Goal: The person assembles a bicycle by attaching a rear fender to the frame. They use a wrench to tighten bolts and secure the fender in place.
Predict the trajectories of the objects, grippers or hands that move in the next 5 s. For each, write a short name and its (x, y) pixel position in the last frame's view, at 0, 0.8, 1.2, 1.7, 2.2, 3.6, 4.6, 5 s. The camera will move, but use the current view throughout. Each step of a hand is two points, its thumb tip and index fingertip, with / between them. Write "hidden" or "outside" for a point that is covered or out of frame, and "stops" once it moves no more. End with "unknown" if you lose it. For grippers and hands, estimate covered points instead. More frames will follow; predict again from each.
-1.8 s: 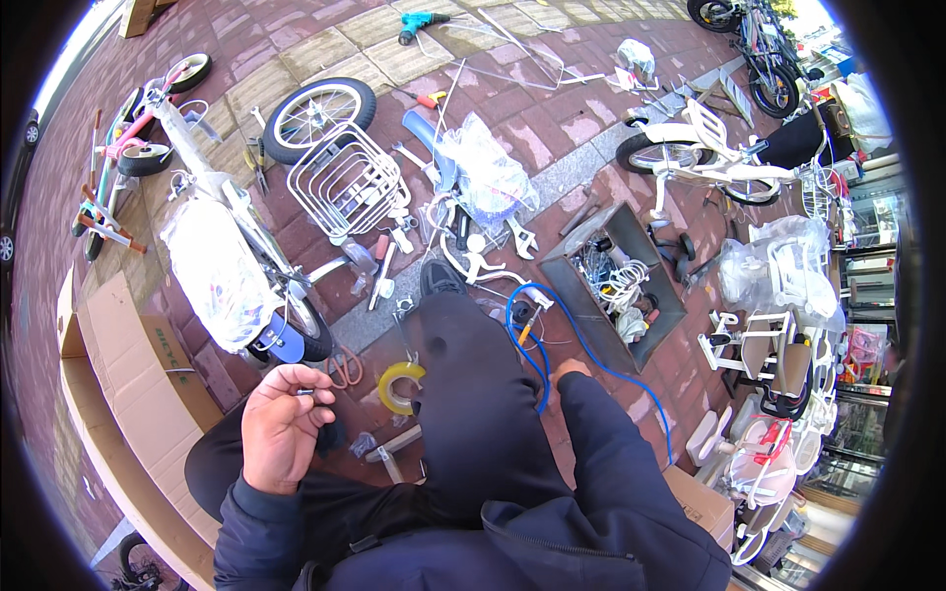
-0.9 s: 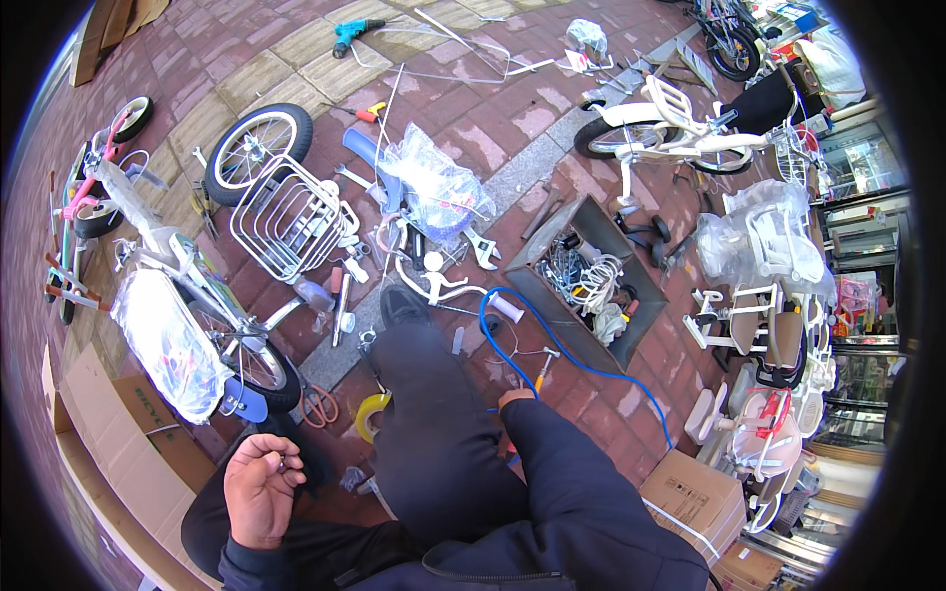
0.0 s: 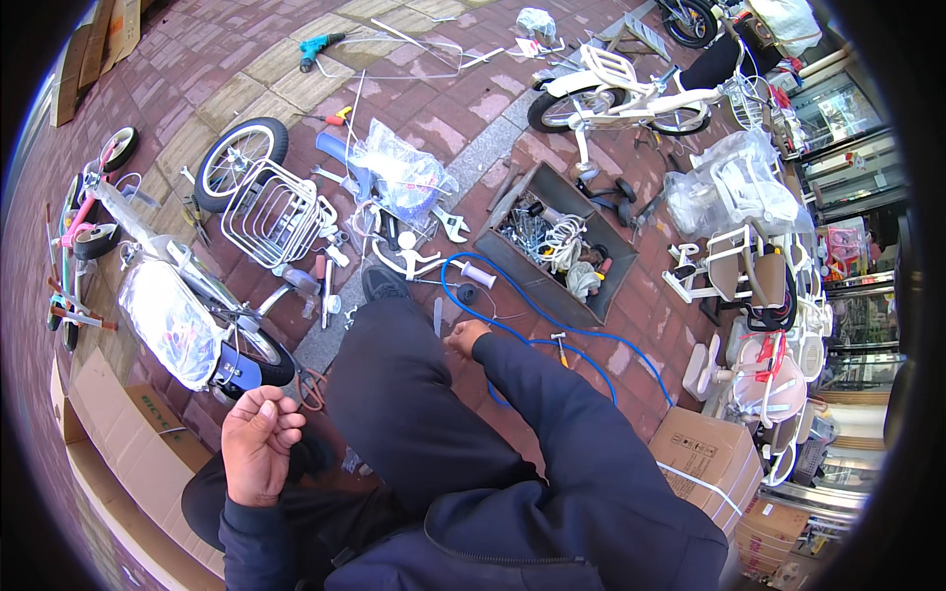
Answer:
white wire bicycle basket: (276, 217) (276, 217) (276, 217) (273, 214) (314, 176) (316, 142) stops
screwdriver with orange handle: (318, 275) (318, 275) (318, 275) (318, 275) (318, 275) (330, 280) (275, 267) (277, 266)
small metal bolt: (278, 415) (176, 423) (175, 427) (210, 443) hidden (224, 409) (217, 407) (205, 402)
left hand: (263, 396)/(275, 393) (150, 406)/(151, 390) (157, 415)/(155, 403) (199, 435)/(199, 420) (181, 406)/(190, 406) (225, 405)/(239, 399) (214, 402)/(230, 403) (199, 397)/(215, 404)
right hand: (448, 344)/(454, 349) (451, 298)/(460, 296) (346, 198)/(355, 200) (333, 227)/(354, 206) (369, 175)/(366, 181) (327, 274)/(326, 269) (287, 234)/(289, 238) (289, 233)/(292, 236)

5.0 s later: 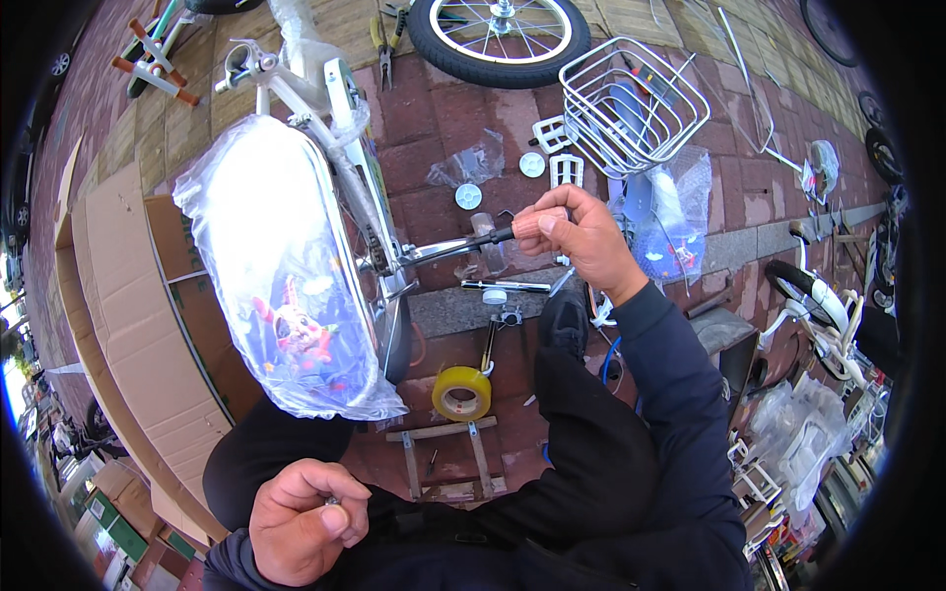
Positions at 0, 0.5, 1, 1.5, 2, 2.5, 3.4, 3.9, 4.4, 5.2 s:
screwdriver with orange handle: (492, 236) (496, 245) (489, 239) (501, 250) (511, 259) stops
small metal bolt: (331, 502) hidden hidden hidden (299, 415) (448, 513) hidden hidden hidden hidden
left hand: (327, 503)/(343, 499) (226, 340)/(238, 330) (249, 314)/(272, 338) (212, 308)/(224, 299) (297, 418)/(311, 396) (472, 494)/(490, 493) (486, 418)/(488, 430) (448, 433)/(458, 437) (341, 509)/(355, 503) (454, 436)/(479, 424)
right hand: (545, 214)/(539, 213) (519, 227)/(521, 249) (506, 239)/(517, 231) (509, 279)/(517, 266) (587, 307)/(593, 295) (624, 487)/(634, 466) (543, 572)/(629, 561) (545, 575)/(607, 545) (483, 490)/(495, 439) (673, 64)/(676, 72)

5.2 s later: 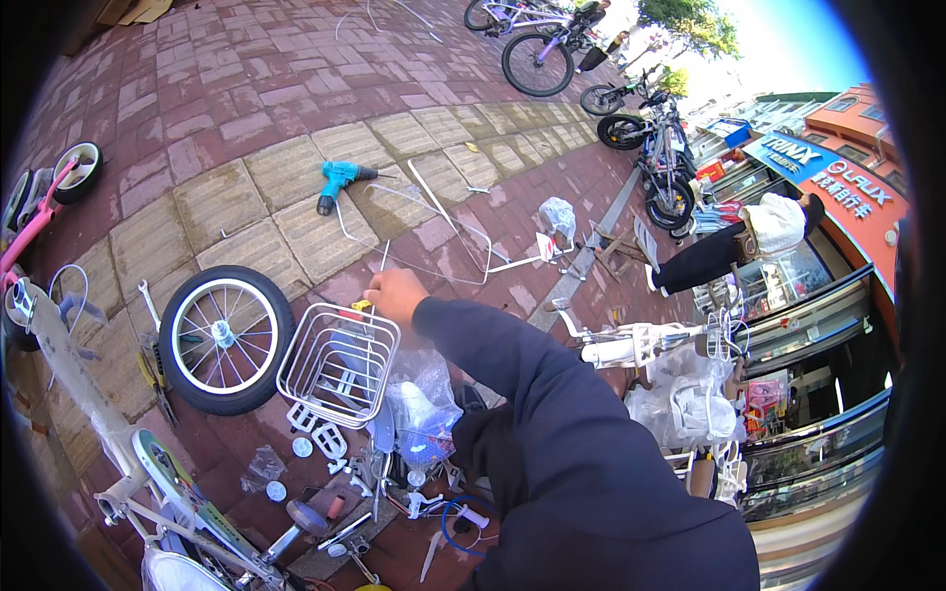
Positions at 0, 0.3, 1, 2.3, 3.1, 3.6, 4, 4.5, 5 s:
small silver wrench: (477, 189) (477, 189) (478, 190) (354, 266) (265, 523) outside outside outside (279, 568)
plastic-wrapped padded rear rack: (177, 572) (177, 572) (177, 572) (177, 572) (177, 572) (177, 572) (177, 572) (177, 572) outside
left hand: outside (387, 571)/(396, 574) outside outside outside outside unknown
right hand: (367, 296)/(374, 295) (460, 272)/(466, 273) (454, 208)/(458, 195) (372, 270)/(366, 271) (306, 510)/(310, 499) outside outside outside (285, 550)/(282, 544)

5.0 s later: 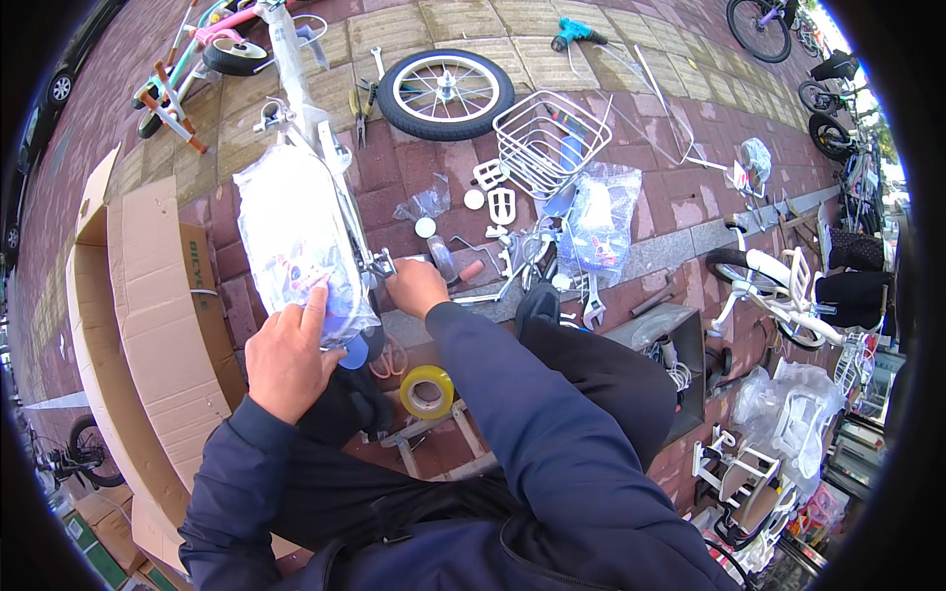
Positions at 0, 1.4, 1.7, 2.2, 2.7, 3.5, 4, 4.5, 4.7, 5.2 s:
small silver wrench: (384, 266) (393, 267) (389, 270) (409, 276) (393, 279) (406, 281) (416, 271) (402, 273) (402, 271) (395, 280)
plastic-wrapped padded rear rack: (300, 244) (288, 119) (287, 118) (293, 116) (305, 119) (305, 121) (305, 119) (307, 117) (308, 117) (295, 129)
left hand: (326, 347)/(317, 285) (254, 167)/(214, 170) (259, 167)/(215, 173) (259, 165)/(225, 198) (248, 169)/(251, 195) (244, 169)/(245, 203) (246, 165)/(250, 201) (248, 164)/(251, 198) (248, 166)/(248, 199) (241, 173)/(246, 201)
right hand: (395, 279)/(395, 277) (403, 266)/(412, 275) (397, 269)/(402, 278) (407, 289)/(411, 289) (389, 279)/(396, 295) (404, 284)/(408, 292) (423, 283)/(429, 279) (407, 266)/(419, 280) (402, 268)/(416, 279) (395, 291)/(404, 289)

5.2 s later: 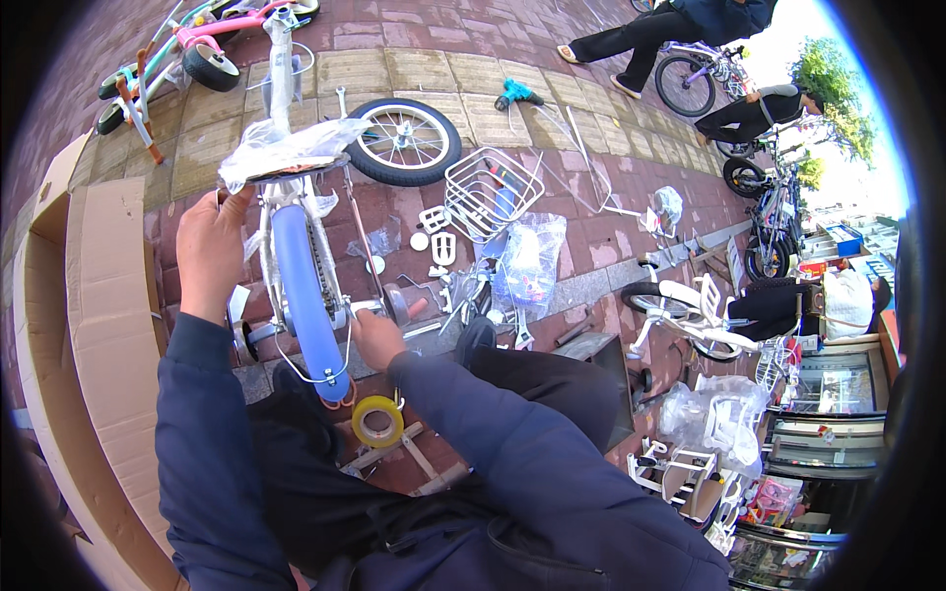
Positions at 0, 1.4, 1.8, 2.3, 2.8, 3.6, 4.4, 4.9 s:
small silver wrench: (350, 312) (363, 304) (361, 312) (362, 313) (364, 310) hidden (365, 299) (360, 299)
left hand: (246, 185)/(238, 214) (261, 181)/(245, 217) (261, 180)/(244, 216) (258, 186)/(244, 217) (260, 183)/(248, 214) (250, 194)/(243, 219) (267, 181)/(254, 216) (263, 183)/(254, 212)
right hand: (351, 322)/(358, 321) (375, 325)/(379, 322) (359, 326)/(367, 331) (359, 327)/(364, 320) (365, 325)/(380, 326) (695, 152)/(697, 162) (384, 303)/(383, 305) (365, 292)/(368, 304)

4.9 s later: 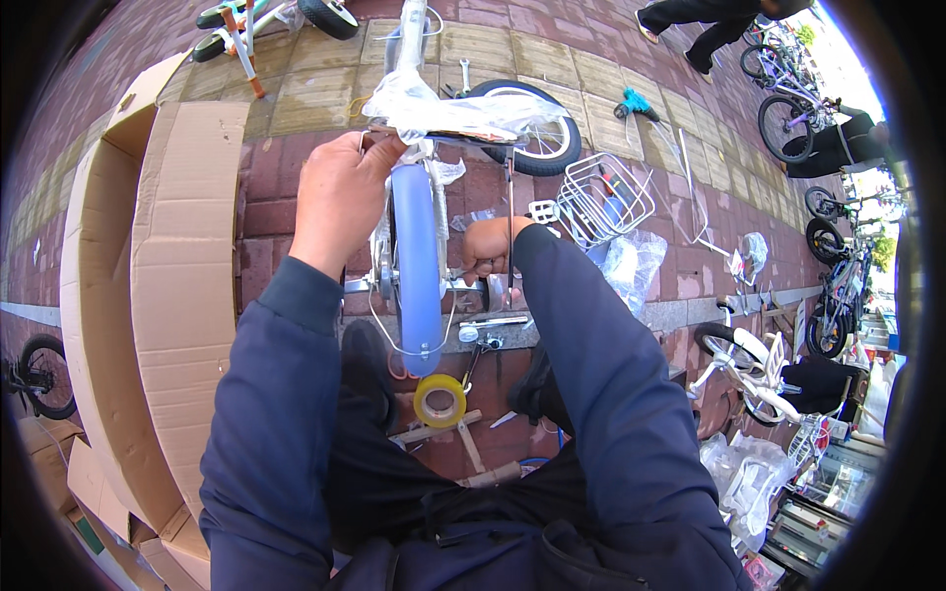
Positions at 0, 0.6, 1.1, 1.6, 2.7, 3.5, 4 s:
right hand: (468, 270)/(468, 283) (447, 305)/(455, 299) (477, 288)/(476, 293) (475, 275)/(476, 288) (471, 285)/(477, 292) (480, 267)/(488, 269) (462, 251)/(463, 259)

